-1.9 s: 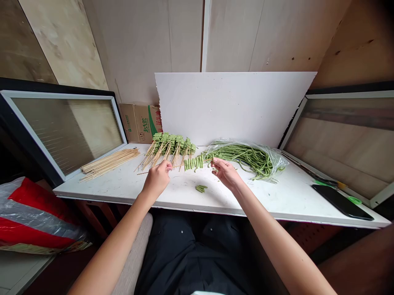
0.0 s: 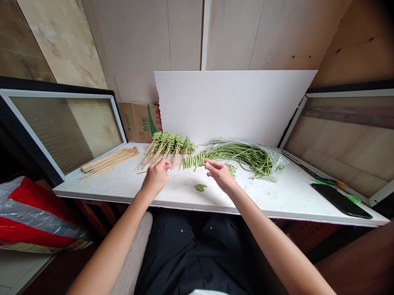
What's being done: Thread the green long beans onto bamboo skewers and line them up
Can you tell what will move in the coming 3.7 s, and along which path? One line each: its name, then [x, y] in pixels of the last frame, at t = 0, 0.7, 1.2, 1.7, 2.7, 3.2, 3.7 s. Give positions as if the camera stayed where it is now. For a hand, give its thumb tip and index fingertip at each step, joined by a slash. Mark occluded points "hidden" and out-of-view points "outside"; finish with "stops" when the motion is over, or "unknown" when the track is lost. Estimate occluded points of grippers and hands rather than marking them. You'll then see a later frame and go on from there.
short green bean piece: hidden [202, 186] [211, 164] [210, 162] [210, 165] [210, 161] [209, 164]
right hand: [205, 164]/[204, 164] [205, 186]/[203, 187] [212, 164]/[211, 166] stops

